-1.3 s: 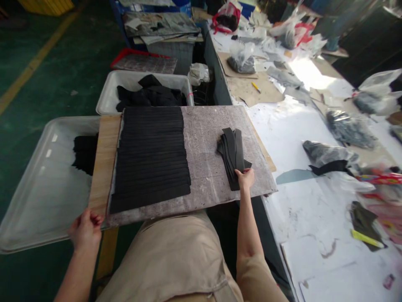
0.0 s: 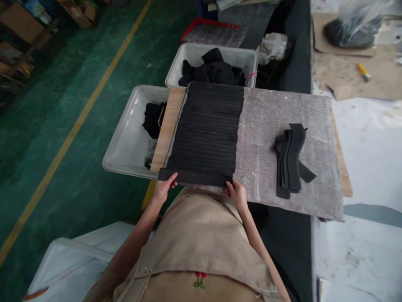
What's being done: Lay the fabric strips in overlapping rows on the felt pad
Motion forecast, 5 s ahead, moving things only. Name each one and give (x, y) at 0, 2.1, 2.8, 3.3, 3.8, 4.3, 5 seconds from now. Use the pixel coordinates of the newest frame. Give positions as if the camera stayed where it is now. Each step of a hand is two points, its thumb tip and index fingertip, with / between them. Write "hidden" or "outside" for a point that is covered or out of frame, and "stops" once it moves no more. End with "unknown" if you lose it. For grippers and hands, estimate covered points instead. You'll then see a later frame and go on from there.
black fabric strip: (294, 156) (294, 156) (305, 156) (254, 181) (198, 179) stops
left hand: (178, 175)/(174, 175) (169, 167)/(165, 171) (184, 166)/(181, 167) (237, 214)/(247, 201) (182, 177)/(176, 183) (169, 175)/(165, 180) (167, 173)/(164, 174)
right hand: (227, 181)/(230, 188) (276, 179)/(275, 180) (300, 176)/(304, 183) (263, 206)/(262, 205) (229, 188)/(231, 192) (226, 182)/(230, 189) (228, 182)/(230, 187)

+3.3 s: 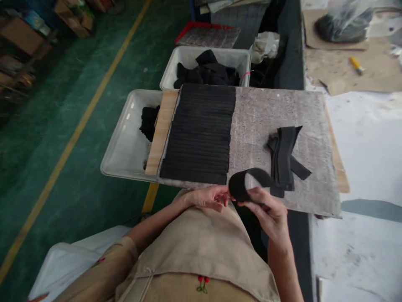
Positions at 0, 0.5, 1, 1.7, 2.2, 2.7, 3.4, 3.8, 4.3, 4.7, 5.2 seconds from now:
black fabric strip: (240, 180) (188, 180) (189, 179) (192, 179) (192, 179) (192, 179) (190, 178) (190, 178) (190, 178) (190, 178) hidden
black fabric strip: (285, 157) (285, 157) (285, 157) (285, 157) (285, 157) (285, 157) (285, 157) (287, 154) (301, 158) (226, 206) (190, 186)
left hand: (222, 214)/(234, 200) (172, 178)/(167, 184) (161, 177)/(157, 182) (160, 175)/(157, 176) (161, 174)/(158, 177) (162, 174)/(158, 176) (156, 177)/(152, 179) (160, 174)/(157, 176) (211, 186)/(212, 183) unknown
right hand: (247, 204)/(247, 203) (219, 188)/(223, 192) (219, 182)/(223, 189) (220, 182)/(223, 187) (222, 182)/(224, 185) (222, 183)/(227, 184) (270, 179)/(271, 179) (287, 175)/(295, 176) (307, 178)/(306, 174) (253, 226)/(245, 224) (218, 189)/(227, 196)

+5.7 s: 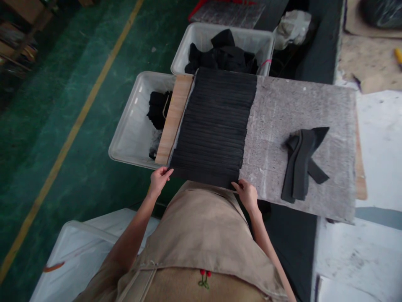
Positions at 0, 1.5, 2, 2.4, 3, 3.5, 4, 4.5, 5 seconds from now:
black fabric strip: (205, 176) (255, 153) (302, 97) (318, 76) (312, 73) (313, 71) (320, 70) stops
black fabric strip: (303, 164) (303, 164) (303, 164) (303, 164) (303, 164) (303, 164) (303, 164) (294, 171) (298, 117)
left hand: (173, 170)/(170, 173) (214, 147)/(208, 149) (258, 91)/(251, 96) (276, 71)/(272, 76) (272, 73)/(269, 75) (272, 74)/(268, 76) unknown
right hand: (233, 183)/(238, 189) (299, 156)/(298, 162) (352, 102)/(344, 113) (355, 84)/(348, 95) (339, 81)/(337, 88) (338, 81)/(335, 88) (351, 87)/(344, 96) (321, 131)/(323, 132) (329, 116)/(325, 122)

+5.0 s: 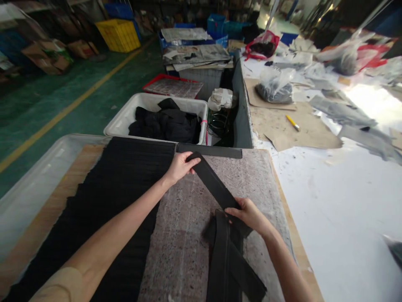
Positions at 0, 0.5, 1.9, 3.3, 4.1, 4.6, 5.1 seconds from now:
black fabric strip: (217, 189) (210, 156) (208, 155) (209, 155) (209, 154) (208, 153) (211, 156)
left hand: (202, 161)/(198, 163) (182, 149)/(178, 153) (180, 149)/(177, 152) (181, 145)/(178, 147) (181, 146)/(177, 147) (181, 146)/(177, 147) (188, 154)/(188, 152)
right hand: (225, 208)/(228, 211) (240, 157)/(244, 163) (239, 154)/(243, 160) stops

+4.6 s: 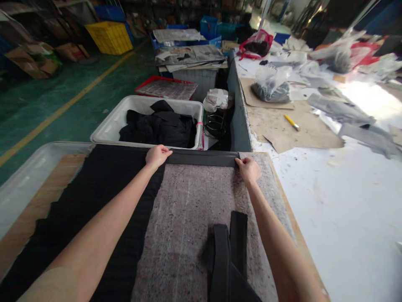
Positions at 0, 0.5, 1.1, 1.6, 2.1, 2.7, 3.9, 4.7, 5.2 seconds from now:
black fabric strip: (221, 265) (221, 265) outside (210, 279) (205, 184) (203, 167) stops
black fabric strip: (237, 282) (237, 282) (237, 282) (237, 282) (237, 282) (237, 282) (237, 282) (232, 280) (220, 257)
left hand: (172, 153)/(168, 154) (179, 162)/(180, 160) (181, 168)/(182, 162) (205, 233)/(204, 227) (169, 168)/(164, 173) (170, 160)/(165, 164) (169, 161)/(165, 164) (164, 161)/(162, 160) (200, 258)/(200, 241)
right hand: (237, 160)/(240, 166) (237, 161)/(242, 164) (218, 259)/(230, 262) (206, 244)/(213, 245) (233, 197)/(238, 201) (237, 166)/(241, 173) (239, 164)/(242, 171) (213, 249)/(224, 249) (215, 253)/(226, 255)

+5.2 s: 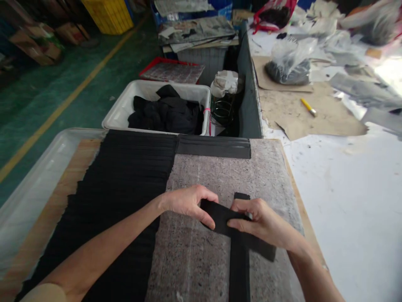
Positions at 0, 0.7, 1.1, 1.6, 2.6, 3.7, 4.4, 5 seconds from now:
black fabric strip: (236, 227) (212, 158) (213, 155) (213, 155) (214, 156) (214, 156) hidden hidden
black fabric strip: (240, 252) (240, 252) (240, 252) (240, 252) (240, 252) (212, 195) (214, 159) (212, 159)
left hand: (215, 229)/(214, 216) (180, 151)/(171, 156) (181, 148)/(175, 151) (181, 148)/(175, 150) (179, 151)/(177, 151) (188, 163)/(185, 167) (179, 152)/(175, 156) (179, 153)/(175, 156)
right hand: (229, 226)/(239, 228) (246, 161)/(251, 166) (247, 153)/(253, 163) (247, 154)/(251, 162) (252, 160)/(253, 164) (234, 216)/(239, 218) (248, 160)/(254, 169) (247, 159)/(253, 167)

